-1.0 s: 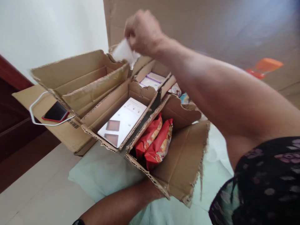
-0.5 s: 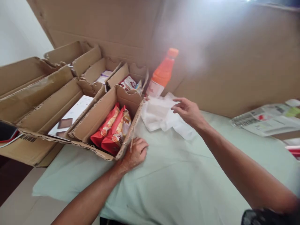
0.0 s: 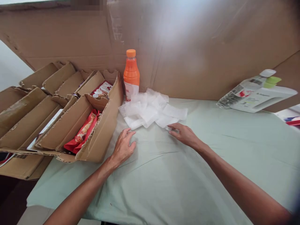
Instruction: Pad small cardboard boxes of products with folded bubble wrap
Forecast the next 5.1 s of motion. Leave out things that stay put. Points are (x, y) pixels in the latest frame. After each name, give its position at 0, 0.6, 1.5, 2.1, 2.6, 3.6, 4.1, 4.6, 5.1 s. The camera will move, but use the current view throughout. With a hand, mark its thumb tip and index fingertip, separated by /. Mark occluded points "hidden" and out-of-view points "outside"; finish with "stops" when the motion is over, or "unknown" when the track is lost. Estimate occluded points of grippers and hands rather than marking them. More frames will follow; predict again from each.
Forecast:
cardboard box with red snack packets: (84, 130) (84, 130) (87, 131) (178, 152) (178, 132) (174, 130) (176, 138) (171, 123) (171, 123)
left hand: (133, 141)/(136, 132) (130, 175)/(134, 166) (93, 167)/(77, 158) (144, 168)/(139, 152) (138, 139)/(137, 124) (181, 202)/(180, 184) (151, 155)/(146, 146) (138, 148)/(135, 136) (132, 127)/(135, 122)
right hand: (169, 130)/(165, 126) (162, 132)/(160, 130) (115, 121)/(112, 115) (202, 186)/(210, 175) (192, 159)/(193, 154) (196, 162)/(194, 150) (195, 161)/(193, 160) (192, 154)/(190, 144) (188, 165)/(184, 159)

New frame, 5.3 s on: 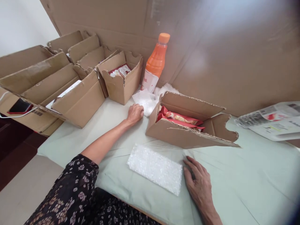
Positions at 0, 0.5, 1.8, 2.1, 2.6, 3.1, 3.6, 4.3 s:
bubble wrap sheet: (155, 169) (155, 169) (155, 169) (154, 169) (154, 185) (156, 171) (150, 162) (152, 169)
long bubble wrap sheet: (145, 102) (147, 102) (125, 104) (126, 120) stops
left hand: (140, 112)/(143, 113) (138, 103)/(141, 98) (111, 101)/(108, 89) (129, 157)/(131, 146) (137, 153)/(144, 147) (150, 211)/(158, 179) (139, 173)/(143, 160) (143, 180)/(146, 175)
right hand: (185, 168)/(183, 161) (185, 168)/(183, 161) (188, 171)/(184, 164) (177, 171)/(176, 165) (169, 205)/(166, 187) (176, 205)/(162, 188) (161, 193)/(156, 182) (159, 192)/(154, 185)

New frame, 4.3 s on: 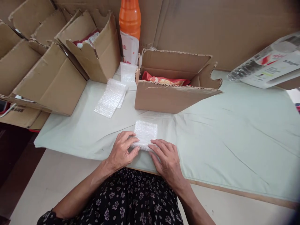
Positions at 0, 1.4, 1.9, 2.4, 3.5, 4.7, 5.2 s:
cardboard box with red snack packets: (171, 84) (171, 84) (175, 81) (177, 79) (195, 126) outside outside
bubble wrap sheet: (145, 136) (192, 119) (179, 90) (178, 93) (196, 141) hidden hidden
left hand: (138, 145)/(140, 142) (147, 107)/(151, 86) (151, 97)/(158, 95) (151, 95)/(159, 93) (154, 125)/(151, 115) (169, 140)/(176, 136) (170, 141)/(178, 136)
right hand: (153, 151)/(148, 147) (201, 126)/(203, 106) (193, 89)/(193, 91) (189, 91)/(172, 92) (211, 164)/(226, 153) outside unknown

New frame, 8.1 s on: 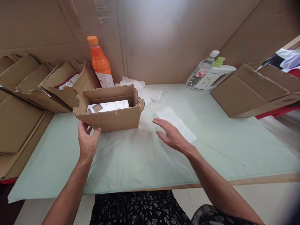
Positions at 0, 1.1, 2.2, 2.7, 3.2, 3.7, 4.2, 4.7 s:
long bubble wrap sheet: (176, 122) (178, 136) (149, 134) (147, 140) (146, 143) (146, 148) (145, 148) (148, 149)
left hand: (99, 128)/(87, 118) (154, 169)/(155, 168) (140, 158)/(138, 141) (140, 156)/(141, 144) (139, 154)/(138, 139) (140, 156)/(138, 139) (126, 143)/(137, 138) (139, 145)/(141, 137)

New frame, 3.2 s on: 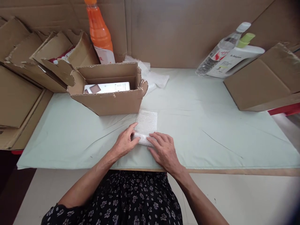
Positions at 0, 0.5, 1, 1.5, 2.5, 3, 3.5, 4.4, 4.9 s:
cardboard box with white product carton: (109, 91) (109, 91) (109, 91) (109, 91) (109, 91) (109, 91) (109, 91) (161, 109) (178, 114)
long bubble wrap sheet: (146, 128) (146, 133) (145, 132) (147, 134) (161, 79) (135, 86) (131, 86) (179, 90) (182, 89)
left hand: (138, 138)/(138, 124) (139, 139)/(138, 124) (125, 126)/(137, 122) (138, 129)/(142, 122) (128, 127)/(130, 122) (130, 134)/(134, 128) (98, 124)/(92, 115) (130, 146)/(121, 126) (144, 149)/(134, 125)
right hand: (150, 144)/(147, 138) (151, 147)/(148, 139) (151, 144)/(147, 139) (151, 135)/(152, 127) (171, 80)/(176, 64) (137, 83)/(139, 87) (157, 80)/(157, 78) (181, 104)/(182, 98) (164, 149)/(170, 133)

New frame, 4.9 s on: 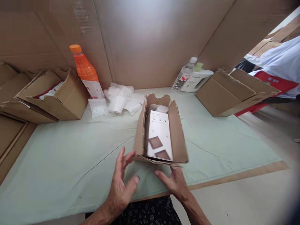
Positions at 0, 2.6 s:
left hand: (135, 174)/(123, 148) (132, 172)/(132, 156)

